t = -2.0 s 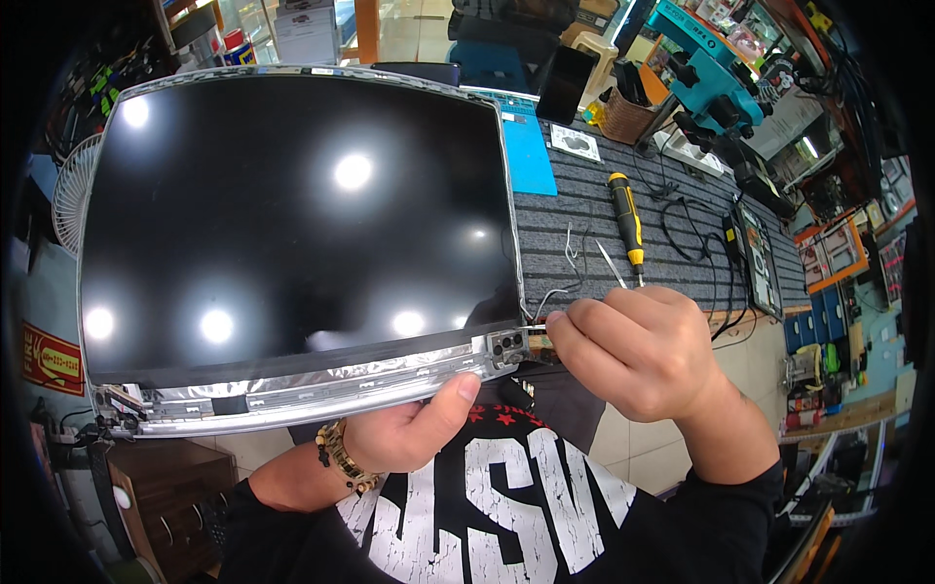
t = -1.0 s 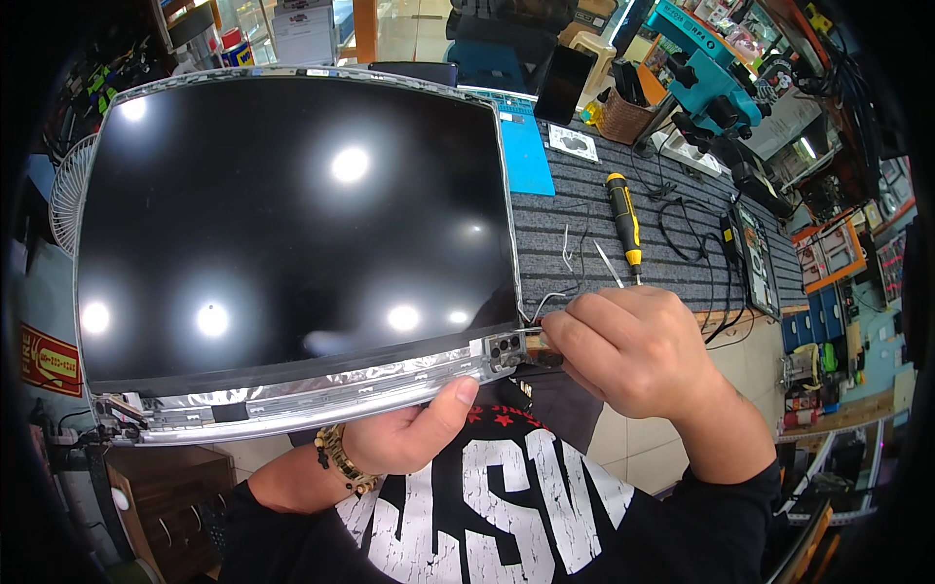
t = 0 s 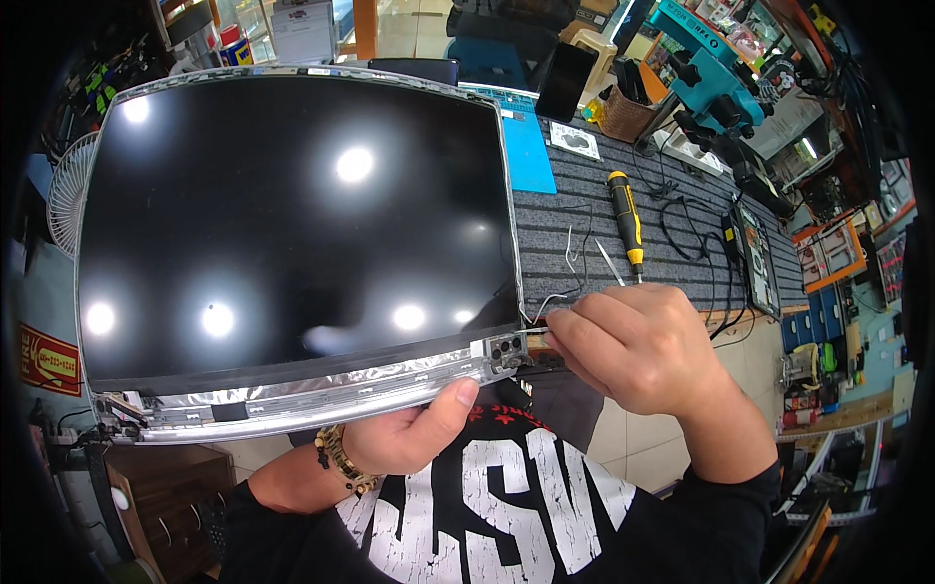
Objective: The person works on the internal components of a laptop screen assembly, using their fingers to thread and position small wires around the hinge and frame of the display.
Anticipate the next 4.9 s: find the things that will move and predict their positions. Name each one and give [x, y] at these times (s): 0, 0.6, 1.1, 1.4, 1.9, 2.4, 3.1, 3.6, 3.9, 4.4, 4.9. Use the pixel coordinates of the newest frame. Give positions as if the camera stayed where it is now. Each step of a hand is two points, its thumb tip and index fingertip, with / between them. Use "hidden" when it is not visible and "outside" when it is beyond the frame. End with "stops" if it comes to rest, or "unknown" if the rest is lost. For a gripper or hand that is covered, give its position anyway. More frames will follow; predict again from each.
left hand: [467, 395]/[481, 365] [471, 395]/[485, 365] [470, 392]/[485, 365] [469, 392]/[486, 369] [469, 393]/[483, 376] [471, 395]/[482, 375] [468, 393]/[475, 391] [467, 393]/[480, 379] stops
right hand: [571, 345]/[571, 324] [579, 353]/[569, 321] [577, 351]/[573, 329] [576, 352]/[576, 333] [574, 353]/[581, 336] [567, 353]/[578, 337] [575, 355]/[575, 343] [567, 345]/[569, 331] stops

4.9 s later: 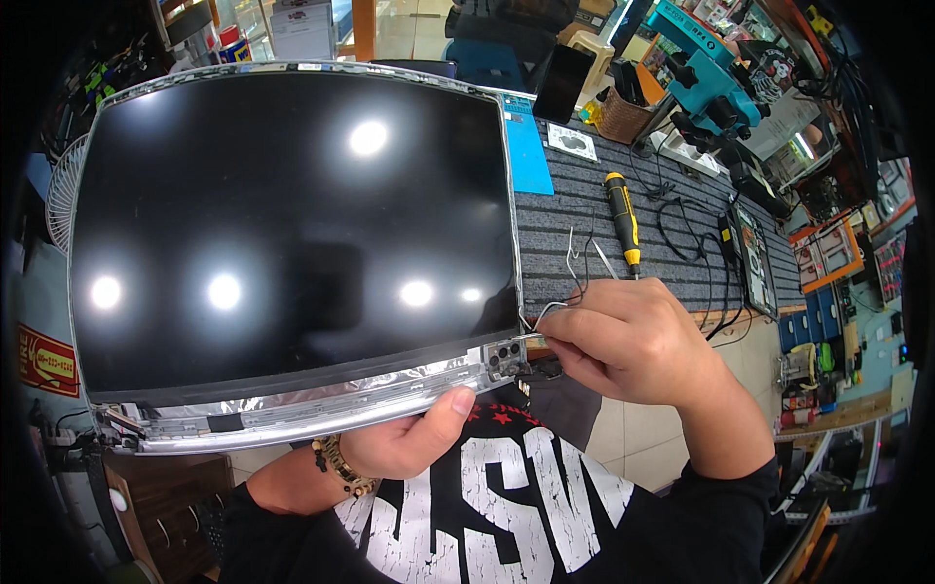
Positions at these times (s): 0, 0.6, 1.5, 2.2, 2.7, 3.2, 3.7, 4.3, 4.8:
laptop screen assembly: [288, 245] [292, 245] [298, 243] [300, 243] [297, 241] [298, 241] [305, 239] [312, 238] [342, 239]
metal tweezers: [538, 336] [537, 338] [537, 341] [541, 350] [537, 346] [536, 345] [537, 353] [539, 359] [539, 350]
left hand: [466, 395]/[482, 378] [466, 396]/[485, 372] [465, 395]/[481, 380] [470, 401]/[484, 390] [471, 405]/[487, 380] [470, 400]/[486, 386] [470, 398]/[481, 396] [471, 399]/[486, 382] [479, 380]/[489, 367]
right hand: [568, 348]/[564, 332] [567, 345]/[560, 332] [563, 352]/[559, 332] [568, 356]/[560, 343] [566, 351]/[556, 340] [565, 352]/[555, 341] [558, 359]/[558, 350] [558, 360]/[558, 352] [549, 357]/[559, 349]

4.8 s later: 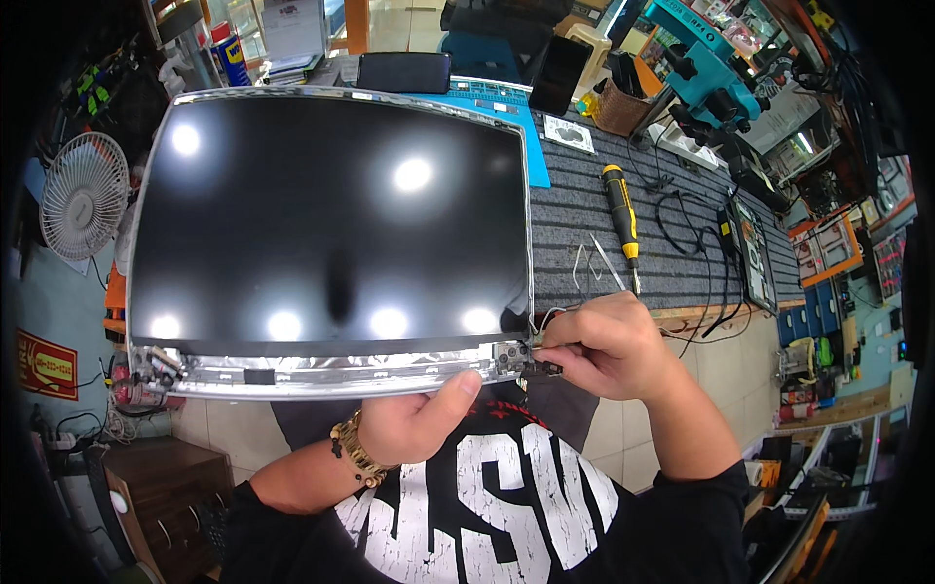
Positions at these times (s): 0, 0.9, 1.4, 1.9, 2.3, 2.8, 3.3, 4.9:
laptop screen assembly: [330, 237] [407, 266] [419, 270] stops
metal tweezers: [535, 347] [532, 356] hidden hidden hidden hidden hidden [553, 369]
left hand: [473, 380]/[483, 366] [487, 364]/[500, 349] [486, 362]/[492, 368] [503, 408]/[494, 408] [509, 382]/[510, 353] stops
right hand: [545, 355]/[555, 347] [552, 362]/[545, 353] [548, 360]/[547, 351] [549, 360]/[546, 354] [549, 360]/[546, 354] [556, 362]/[553, 357] [560, 367]/[559, 362] [555, 382]/[556, 380]

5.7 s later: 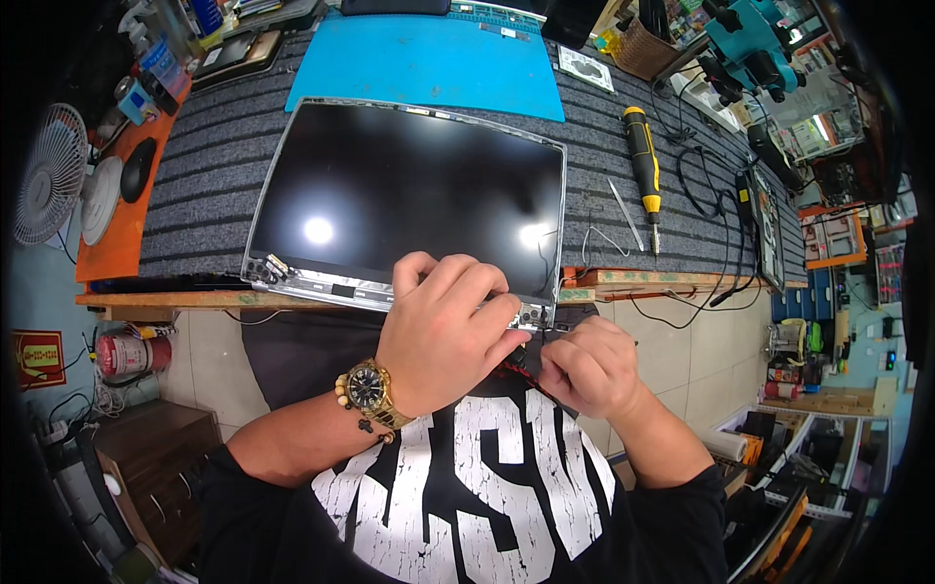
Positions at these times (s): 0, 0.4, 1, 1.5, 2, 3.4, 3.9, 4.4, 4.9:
laptop screen assembly: [411, 204] [411, 204] [411, 202] [414, 201] [418, 199] [425, 190] stops
metal tweezers: [570, 330] [638, 348] [643, 355] [645, 364] [651, 373] hidden hidden hidden [698, 183]
thin black adhesive strip: [542, 337] [543, 339] [545, 346] [546, 347] [549, 350] [551, 318] stops
right hand: [553, 357]/[556, 353] [555, 362]/[557, 359] [557, 375]/[559, 366] [561, 380]/[562, 377] [559, 397]/[564, 388] [558, 369]/[565, 361] [564, 364]/[570, 366] [679, 265]/[692, 256] [700, 193]/[705, 184]

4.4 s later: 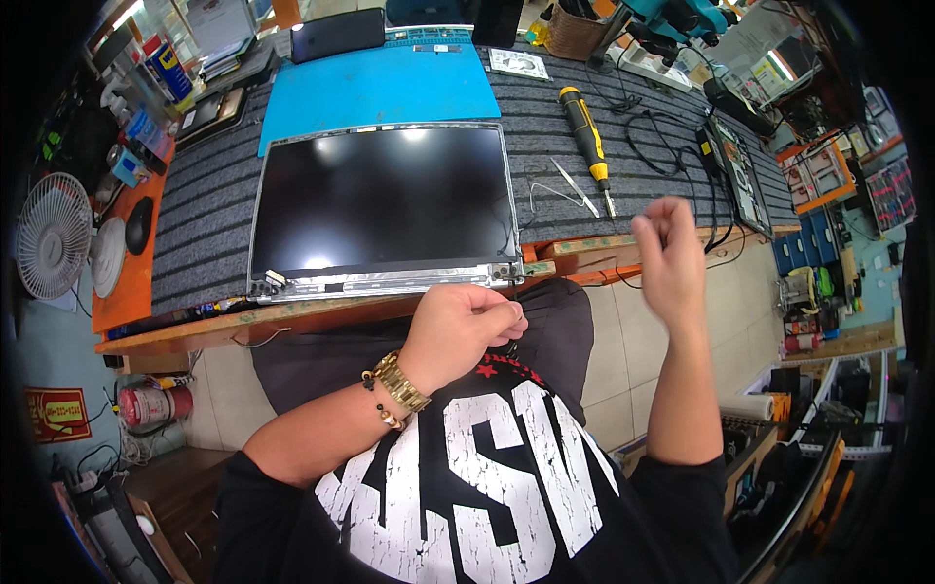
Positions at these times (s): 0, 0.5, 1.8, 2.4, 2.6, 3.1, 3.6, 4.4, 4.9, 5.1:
laptop screen assembly: [383, 206] [383, 206] [383, 206] [382, 204] [384, 204] [384, 203] [389, 201] [397, 201] stops
metal tweezers: hidden [644, 145] [651, 183] stops
thin black adhesive strip: [519, 295] [515, 296] [516, 291] [521, 300] [526, 298] [534, 310] [545, 326] [560, 347] [571, 363] [576, 374]
left hand: [516, 310]/[519, 318] [517, 312]/[519, 322] [511, 310]/[516, 322] [506, 287]/[519, 297] [509, 284]/[524, 295] [513, 277]/[530, 291] [520, 270]/[539, 285] [528, 260]/[549, 275] [531, 255]/[552, 269] [533, 255]/[553, 269]
right hand: [636, 225]/[648, 214] [646, 153]/[650, 144] [524, 291]/[526, 302] [529, 317]/[528, 325] [536, 325]/[536, 333] [546, 355]/[552, 365] [558, 389]/[566, 398] [585, 445]/[592, 452] [602, 485]/[611, 490] [608, 502]/[619, 506]

